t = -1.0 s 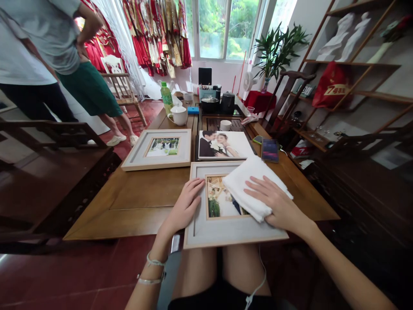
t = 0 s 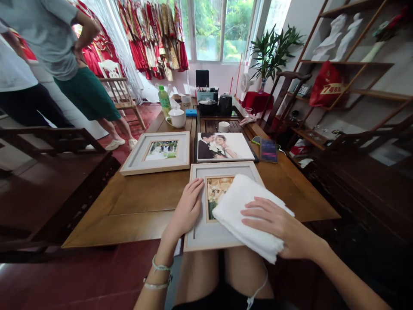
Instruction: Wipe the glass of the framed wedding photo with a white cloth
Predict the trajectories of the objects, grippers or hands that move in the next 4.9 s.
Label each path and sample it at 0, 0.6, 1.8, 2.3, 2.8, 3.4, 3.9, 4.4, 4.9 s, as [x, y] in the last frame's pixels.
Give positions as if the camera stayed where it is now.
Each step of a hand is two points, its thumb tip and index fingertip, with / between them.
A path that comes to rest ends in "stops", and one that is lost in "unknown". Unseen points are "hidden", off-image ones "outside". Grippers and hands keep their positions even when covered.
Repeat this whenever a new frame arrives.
folded white cloth: [252, 215] [251, 173] [246, 227] [250, 209] [229, 223] [245, 196] [209, 167] [247, 166] [235, 234]
right hand: [266, 238]/[242, 223] [254, 191]/[239, 178] [261, 259]/[227, 234] [243, 230]/[227, 205] [240, 252]/[207, 232] [258, 213]/[236, 200] [215, 181]/[197, 172] [254, 182]/[234, 167] [264, 258]/[221, 244]

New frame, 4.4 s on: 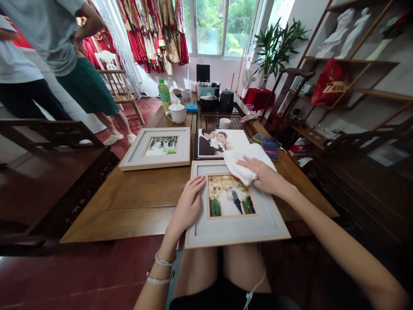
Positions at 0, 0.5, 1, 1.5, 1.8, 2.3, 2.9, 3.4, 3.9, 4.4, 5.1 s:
folded white cloth: [249, 164] [237, 232] [257, 171] [252, 203] [252, 169] [268, 233] [252, 167] [244, 203] [242, 195] [246, 194] [235, 219]
right hand: [256, 180]/[236, 165] [266, 256]/[223, 241] [261, 188]/[240, 176] [262, 226]/[238, 205] [254, 186]/[240, 168] [288, 261]/[253, 240] [258, 185]/[240, 169] [263, 226]/[231, 208] [247, 218]/[225, 197] [254, 217]/[229, 196] [247, 245]/[216, 224]

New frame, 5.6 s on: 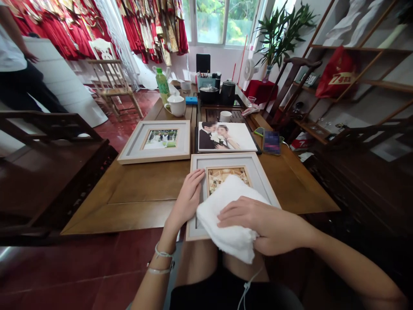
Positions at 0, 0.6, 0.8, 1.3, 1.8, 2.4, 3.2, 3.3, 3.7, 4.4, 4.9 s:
folded white cloth: [234, 215] [234, 161] [220, 157] [249, 157] [241, 231] [253, 176] [238, 173] [238, 174] [244, 221] [256, 193] [261, 163]
right hand: [254, 239]/[217, 234] [240, 177]/[221, 167] [226, 174]/[203, 166] [256, 175]/[240, 160] [259, 262]/[228, 236] [261, 198]/[239, 178] [238, 190]/[225, 168] [240, 194]/[222, 176] [256, 248]/[227, 219] [259, 213]/[240, 196] [267, 176]/[252, 163]

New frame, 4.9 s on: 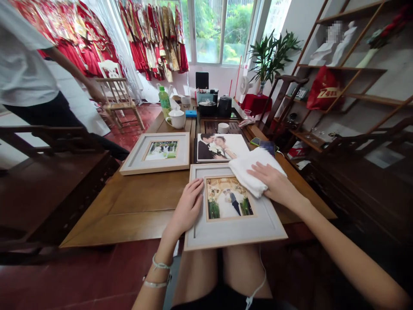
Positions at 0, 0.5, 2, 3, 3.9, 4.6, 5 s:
folded white cloth: [257, 171] [255, 218] [228, 242] [235, 184] [246, 170] [249, 210] [229, 168]
right hand: [263, 184]/[248, 172] [278, 235]/[246, 217] [255, 267]/[217, 252] [244, 199]/[226, 188] [249, 180]/[234, 174] [271, 229]/[239, 220] [240, 178]/[228, 167]

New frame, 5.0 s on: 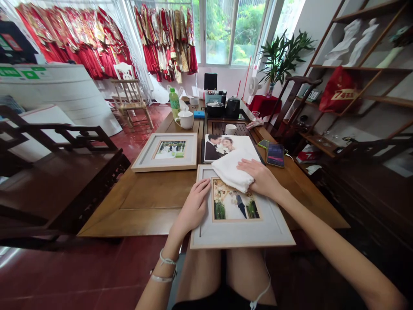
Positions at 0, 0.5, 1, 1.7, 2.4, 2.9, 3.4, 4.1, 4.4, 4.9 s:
folded white cloth: [236, 170] [243, 185] [243, 177] [265, 209] [271, 210] [259, 172] [239, 219] [228, 238] [267, 237] [267, 180]
right hand: [246, 180]/[235, 169] [259, 198]/[237, 190] [249, 191]/[234, 180] [276, 226]/[248, 213] [289, 231]/[257, 213] [267, 186]/[248, 171] [247, 241]/[223, 228] [259, 262]/[218, 262] [297, 259]/[254, 247] [273, 196]/[254, 180]

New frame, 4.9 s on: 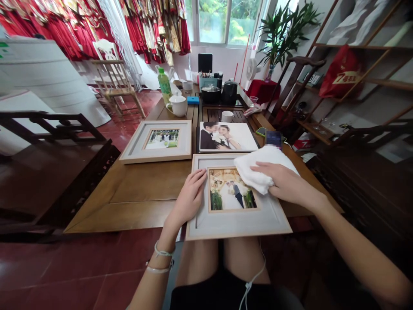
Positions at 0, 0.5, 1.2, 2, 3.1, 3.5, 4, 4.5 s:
folded white cloth: [265, 169] [290, 244] [222, 163] [266, 184] [235, 206] [234, 213] [239, 171] [241, 216]
right hand: [271, 185]/[251, 170] [318, 272]/[271, 251] [226, 177]/[211, 171] [271, 205]/[249, 189] [236, 228]/[214, 204] [247, 232]/[215, 230] [234, 185]/[221, 175] [257, 238]/[229, 233]

